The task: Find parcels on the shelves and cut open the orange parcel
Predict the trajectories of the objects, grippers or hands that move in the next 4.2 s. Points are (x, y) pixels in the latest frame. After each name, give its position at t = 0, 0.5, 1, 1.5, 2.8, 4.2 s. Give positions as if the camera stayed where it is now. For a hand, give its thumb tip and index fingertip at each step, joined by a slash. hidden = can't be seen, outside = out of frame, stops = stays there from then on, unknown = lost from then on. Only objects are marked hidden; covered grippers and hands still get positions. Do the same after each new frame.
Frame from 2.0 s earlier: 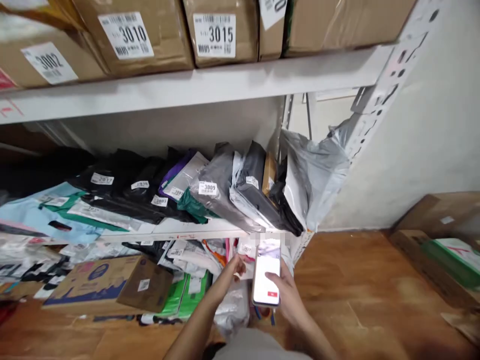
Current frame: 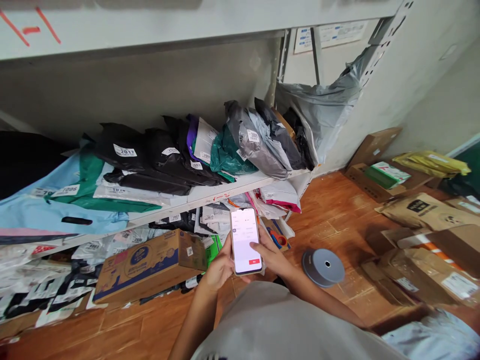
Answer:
smartphone: (246, 241) (252, 242) (305, 214) (351, 173) (348, 170) hidden
white parcel with handwritten numbers: (306, 133) (306, 133) (306, 133) (306, 133) (315, 134) (293, 138)
left hand: (234, 265)/(235, 227) (243, 239)/(242, 226) (268, 208)/(269, 206) (274, 163)/(263, 159) (338, 116)/(330, 109) (304, 131)/(299, 126)
right hand: (251, 246)/(249, 223) (268, 230)/(255, 220) (318, 204)/(302, 206) (356, 167)/(346, 170) (369, 169)/(351, 167) unknown

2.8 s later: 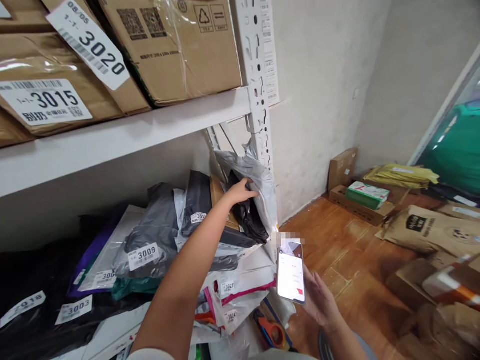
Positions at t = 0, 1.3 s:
white parcel with handwritten numbers: (255, 203) (236, 208)
left hand: (259, 194)/(252, 184) (229, 216)/(227, 206)

